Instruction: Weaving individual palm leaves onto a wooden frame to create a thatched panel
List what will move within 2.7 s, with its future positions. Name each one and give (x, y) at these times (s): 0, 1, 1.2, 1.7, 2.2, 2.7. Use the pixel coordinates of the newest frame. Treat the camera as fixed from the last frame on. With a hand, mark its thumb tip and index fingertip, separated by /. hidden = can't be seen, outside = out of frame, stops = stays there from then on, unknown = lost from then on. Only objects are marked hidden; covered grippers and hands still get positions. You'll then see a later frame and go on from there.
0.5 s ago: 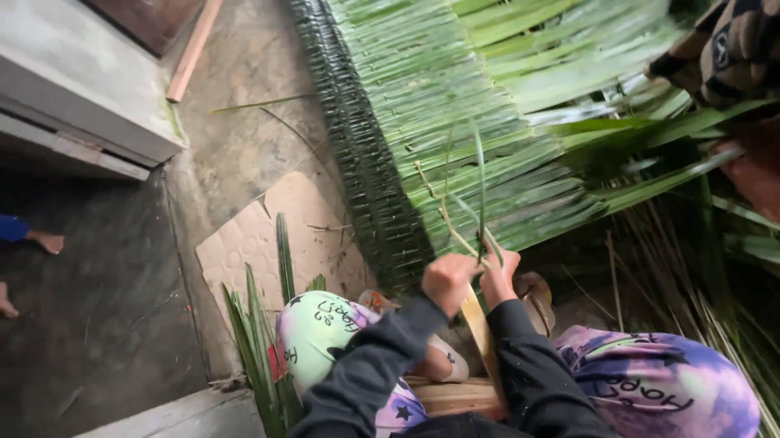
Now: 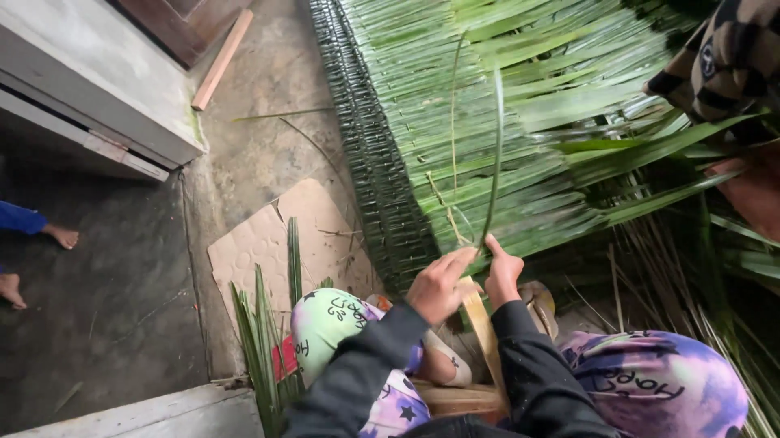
thin green stitching strip: (496, 170) (474, 267) (479, 277) (506, 275) (468, 139) (468, 139)
long green palm leaf: (324, 285) (324, 285) (324, 285) (324, 285) (324, 285) (308, 320)
left hand: (483, 287)/(477, 250) (519, 280)/(509, 301) (534, 305)/(520, 332) (559, 359)/(574, 351) (283, 334)/(282, 335) (316, 355)/(310, 352)
right hand: (487, 236)/(498, 248) (486, 226)/(494, 238) (489, 227)/(497, 237) (496, 221)/(499, 221) (529, 231)/(524, 238) (551, 252)/(545, 256)

